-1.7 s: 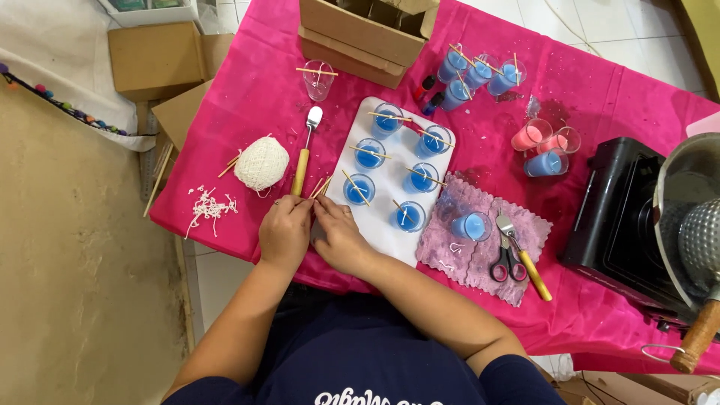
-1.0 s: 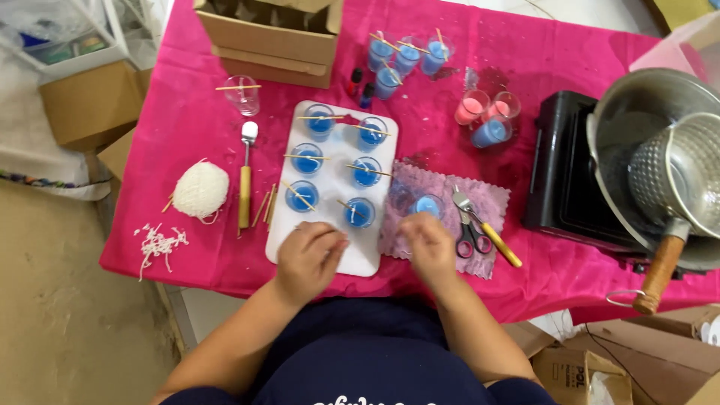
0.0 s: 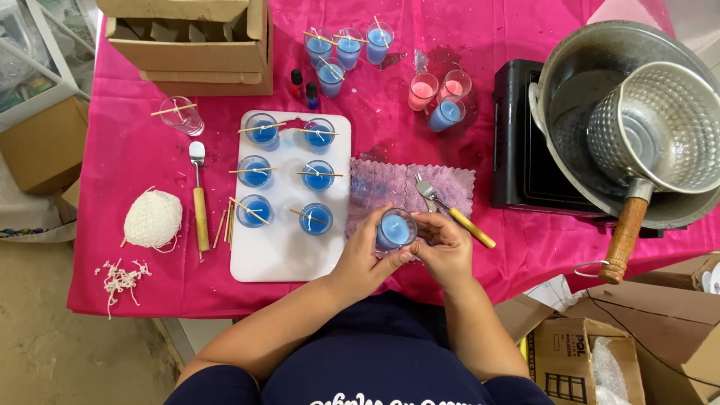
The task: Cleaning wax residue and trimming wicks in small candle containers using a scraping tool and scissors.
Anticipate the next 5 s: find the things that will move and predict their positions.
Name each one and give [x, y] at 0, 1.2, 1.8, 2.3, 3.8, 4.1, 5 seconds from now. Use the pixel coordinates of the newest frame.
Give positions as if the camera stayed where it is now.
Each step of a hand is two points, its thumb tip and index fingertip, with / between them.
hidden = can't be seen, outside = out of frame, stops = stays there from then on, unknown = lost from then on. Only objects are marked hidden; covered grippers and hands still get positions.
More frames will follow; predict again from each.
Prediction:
small glass with light blue candle: [395, 230] [399, 230] [399, 237] [401, 249] [395, 224] [407, 221] [411, 236]
metal scraper with yellow wooden handle: [454, 214] [454, 214] [454, 214] [454, 214] [514, 242] [505, 258] [480, 288]
left hand: [411, 254]/[391, 204] [411, 255]/[394, 213] [391, 242]/[402, 217] [381, 229]/[413, 232] [412, 247]/[390, 204] [426, 243]/[402, 200] [424, 250]/[410, 215]
right hand: [402, 247]/[416, 214] [413, 238]/[420, 210] [430, 224]/[436, 217] [408, 236]/[411, 233] [481, 227]/[482, 216] [454, 245]/[447, 230] [423, 260]/[428, 255]

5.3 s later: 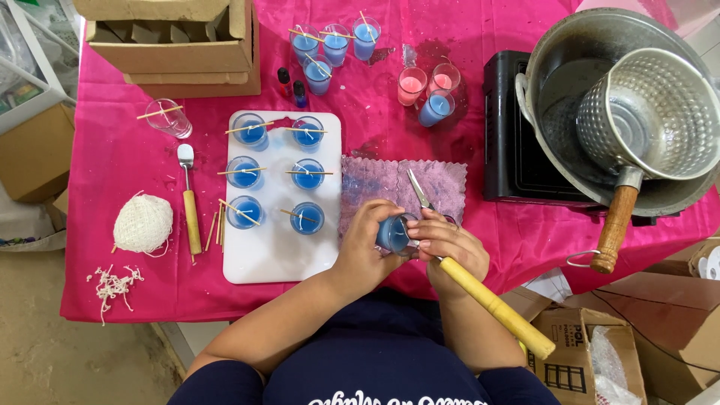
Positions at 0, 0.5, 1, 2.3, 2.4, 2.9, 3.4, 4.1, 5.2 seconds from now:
small glass with light blue candle: [396, 233] [392, 231] [384, 231] [391, 240] [389, 235] [385, 235] [385, 233] [400, 162] [400, 167]
metal scraper with yellow wooden handle: [469, 286] [535, 225] [424, 167] [420, 171] [422, 173] [492, 198] [495, 265] [465, 202] [451, 198]
left hand: [417, 247]/[400, 211] [416, 254]/[392, 210] [411, 258]/[393, 209] [409, 271]/[397, 217] [405, 265]/[391, 220] [406, 261]/[382, 216] [411, 249]/[382, 214] [425, 172]/[399, 144] [412, 178]/[400, 148]
right hand: [414, 254]/[419, 252] [490, 228]/[477, 219] [434, 194]/[432, 187] [432, 186]/[425, 182] [422, 188]/[428, 174] [450, 192]/[460, 192] [459, 241]/[477, 239] [432, 183]/[432, 173] [425, 180]/[432, 181]

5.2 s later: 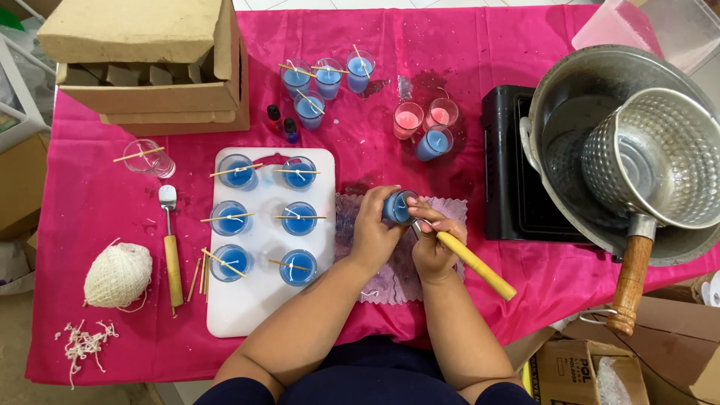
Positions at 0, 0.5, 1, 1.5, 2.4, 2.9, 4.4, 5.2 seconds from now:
metal scraper with yellow wooden handle: [456, 247] [456, 250] [452, 251] [450, 253] [449, 254] [445, 252] [452, 261] [449, 261]
right hand: [427, 226]/[433, 226] [427, 226]/[433, 229] [424, 228]/[430, 230] [419, 229]/[426, 232] [419, 227]/[424, 232] [417, 227]/[423, 231] [415, 229]/[425, 236] [412, 227]/[419, 236]

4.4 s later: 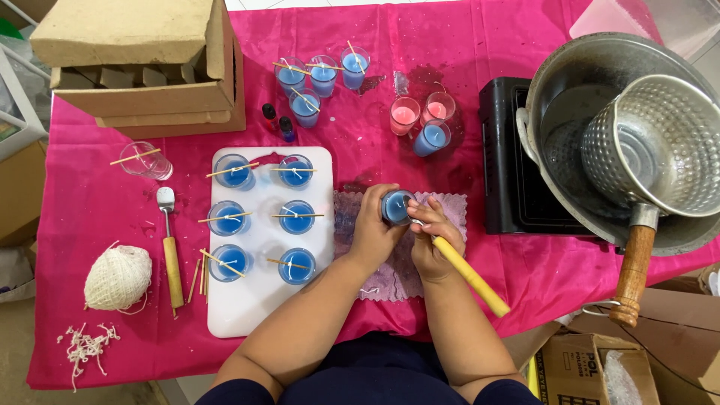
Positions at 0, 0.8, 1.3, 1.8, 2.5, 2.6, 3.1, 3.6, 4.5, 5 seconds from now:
metal scraper with yellow wooden handle: [451, 255] [447, 255] [453, 260] [466, 258] [447, 252] [442, 255] [436, 256] [438, 251] [445, 249] [442, 247]
right hand: [413, 224]/[423, 231] [409, 223]/[417, 231] [418, 228]/[424, 234] [428, 227]/[438, 231] [412, 221]/[418, 230] [406, 222]/[413, 231] [402, 224]/[407, 234] [404, 220]/[406, 231] [408, 218]/[415, 225] [406, 216]/[412, 225]

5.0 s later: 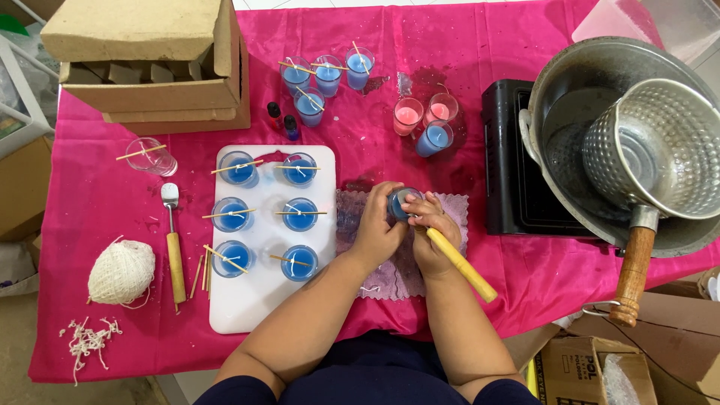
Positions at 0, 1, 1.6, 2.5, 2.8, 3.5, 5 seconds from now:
metal scraper with yellow wooden handle: [444, 246] [474, 237] [470, 227] [462, 221] [467, 243] [475, 247] [488, 250]
left hand: [404, 219]/[402, 186] [405, 222]/[406, 190] [399, 229]/[408, 197] [394, 223]/[398, 193] [408, 224]/[399, 189] [409, 216]/[393, 191] [422, 218]/[399, 189]
right hand: [409, 215]/[415, 224] [449, 210]/[451, 216] [447, 207]/[449, 210] [441, 203]/[440, 209] [451, 220]/[445, 194] [464, 220]/[449, 212] [449, 218]/[452, 212]

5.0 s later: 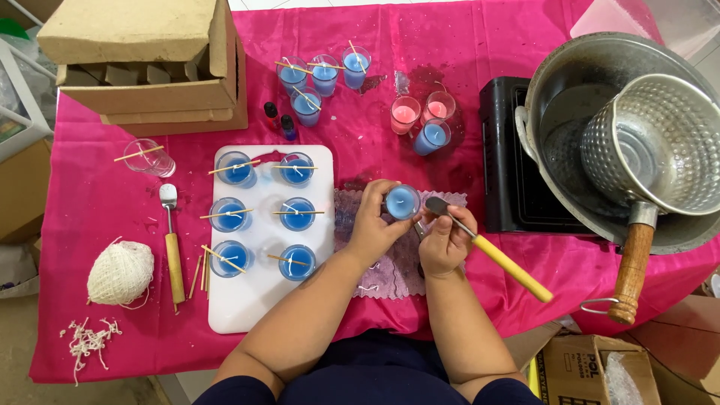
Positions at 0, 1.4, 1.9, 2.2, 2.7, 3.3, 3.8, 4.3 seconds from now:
metal scraper with yellow wooden handle: [487, 247] [445, 243] stops
right hand: [448, 217]/[450, 210] [408, 218]/[402, 211] [409, 214]/[404, 207] [412, 214]/[406, 206] [411, 213]/[406, 207] [409, 214]/[403, 207] stops

